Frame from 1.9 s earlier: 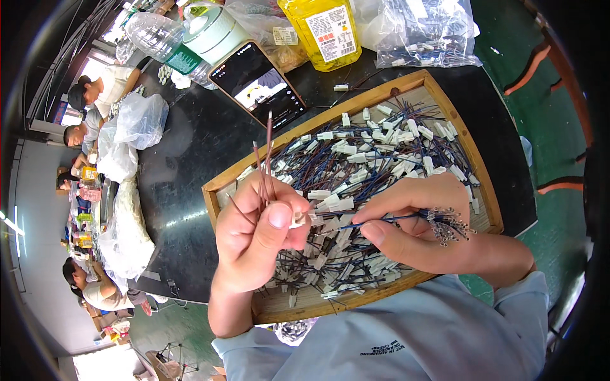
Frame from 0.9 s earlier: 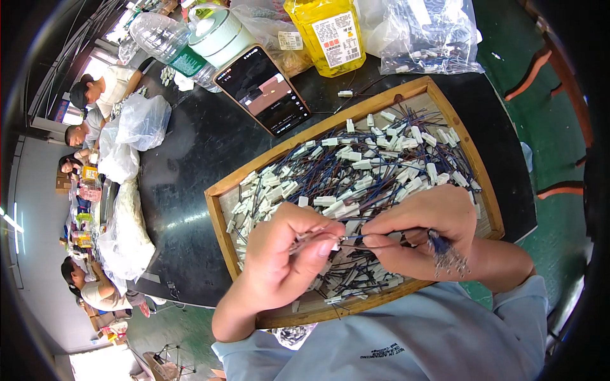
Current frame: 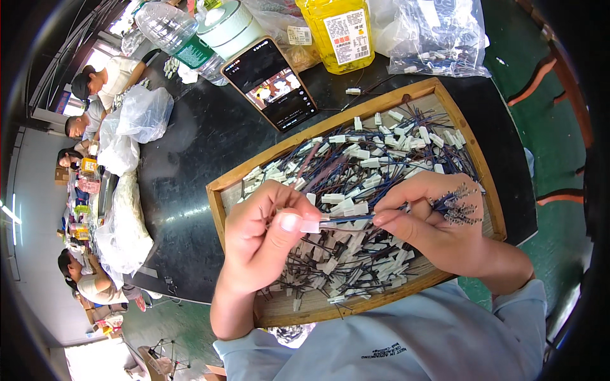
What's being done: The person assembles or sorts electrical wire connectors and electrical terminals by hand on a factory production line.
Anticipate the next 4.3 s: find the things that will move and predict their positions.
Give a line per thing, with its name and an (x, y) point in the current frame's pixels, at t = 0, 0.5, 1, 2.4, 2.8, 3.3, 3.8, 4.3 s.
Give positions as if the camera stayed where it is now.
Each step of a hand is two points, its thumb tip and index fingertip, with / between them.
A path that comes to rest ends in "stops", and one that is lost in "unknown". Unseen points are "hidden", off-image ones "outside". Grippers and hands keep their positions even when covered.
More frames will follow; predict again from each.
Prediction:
bundle of blue wires with metal terminals: (444, 205) (440, 179) (423, 232) (410, 261) (404, 270) (433, 231) (440, 213) (438, 229)
bunch of white connectors with brown wires: (291, 214) (256, 179) (305, 226) (328, 247) (327, 248) (290, 214) (265, 199) (303, 228)
left hand: (293, 213)/(306, 216) (237, 167)/(267, 164) (318, 241)/(314, 219) (342, 264)/(342, 247) (341, 260)/(340, 244) (294, 228)/(306, 224) (278, 202)/(283, 168) (320, 244)/(326, 222)
right hand: (387, 224)/(385, 211) (413, 181)/(408, 173) (380, 242)/(384, 230) (378, 275)/(378, 261) (379, 271)/(373, 257) (387, 244)/(382, 219) (399, 223)/(400, 200) (384, 237)/(384, 229)

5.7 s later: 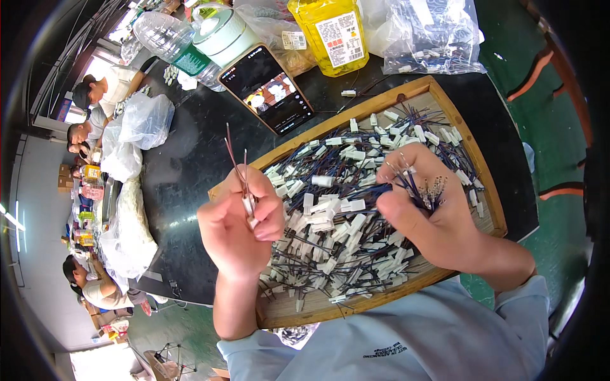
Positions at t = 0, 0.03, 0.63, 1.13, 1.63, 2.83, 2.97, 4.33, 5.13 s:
bundle of blue wires with metal terminals: (422, 197) (420, 195) (434, 200) (421, 215) (423, 219) (430, 197) (428, 186) (422, 218) (410, 241)
bunch of white connectors with brown wires: (249, 200) (247, 200) (253, 201) (275, 201) (293, 226) (246, 198) (252, 197) (327, 238) (342, 252)
left hand: (229, 187)/(254, 196) (226, 184)/(251, 195) (230, 192)/(258, 193) (263, 202)/(282, 194) (296, 236)/(306, 228) (229, 194)/(270, 172) (236, 189)/(269, 151) (336, 246)/(336, 216) (346, 264)/(348, 228)
right hand: (381, 203)/(381, 189) (384, 195)/(385, 180) (404, 190)/(391, 192) (382, 229)/(393, 226) (379, 240)/(384, 230) (375, 222)/(380, 210) (391, 190)/(393, 172) (377, 239)/(376, 226) (371, 254)/(369, 245)

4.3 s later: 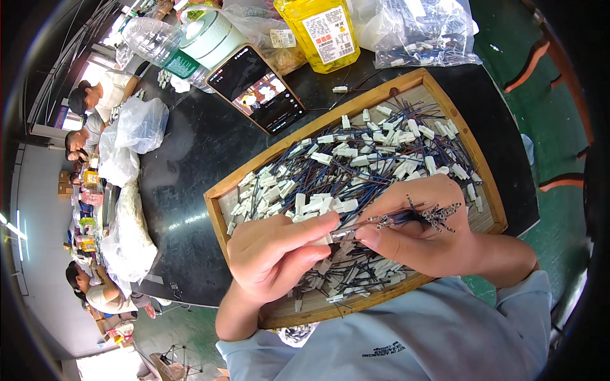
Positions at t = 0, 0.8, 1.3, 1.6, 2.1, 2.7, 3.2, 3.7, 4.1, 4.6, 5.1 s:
bundle of blue wires with metal terminals: (417, 216) (405, 240) (414, 225) (425, 210) (435, 199) (436, 193) (442, 207) (442, 203) (433, 220) (440, 182) (425, 220)
bunch of white connectors with brown wires: (319, 238) (335, 252) (309, 242) (294, 236) (296, 224) (299, 236) (302, 244) (292, 246) (319, 225) (301, 212) (296, 212)
left hand: (330, 246)/(327, 215) (340, 264)/(340, 228) (328, 256)/(308, 220) (314, 245)/(278, 228) (309, 235)/(275, 213) (308, 252)/(273, 224) (312, 262)/(284, 228) (300, 266)/(277, 231) (310, 217)/(301, 220) (304, 215)/(299, 192) (298, 224)/(290, 201)
right hand: (371, 239)/(369, 225) (365, 254)/(362, 244) (373, 244)/(374, 231) (368, 233)/(375, 214) (374, 223)/(381, 212) (379, 212)/(394, 213) (385, 230)/(394, 219) (382, 223)/(394, 219) (370, 217)/(391, 206) (383, 191)/(382, 181) (377, 229)/(379, 208)

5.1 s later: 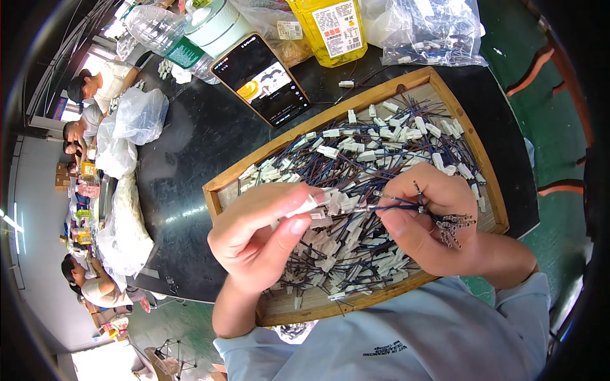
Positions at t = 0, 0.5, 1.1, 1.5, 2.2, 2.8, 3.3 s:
bundle of blue wires with metal terminals: (435, 218) (428, 230) (426, 228) (454, 207) (468, 186) (430, 225) (395, 255)
bunch of white connectors with brown wires: (303, 207) (334, 226) (327, 229) (300, 214) (306, 210) hidden hidden
left hand: (304, 219)/(298, 195) (329, 236)/(335, 211) (323, 238)/(330, 219) (295, 221)/(293, 199) (301, 221)/(300, 198) (414, 256)/(382, 267) (421, 270)/(401, 263)
right hand: (386, 226)/(389, 205) (381, 240)/(380, 223) (380, 234)/(375, 221) (395, 213)/(389, 191) (411, 182)/(446, 210) (382, 301)/(385, 277) (372, 218)/(380, 248)

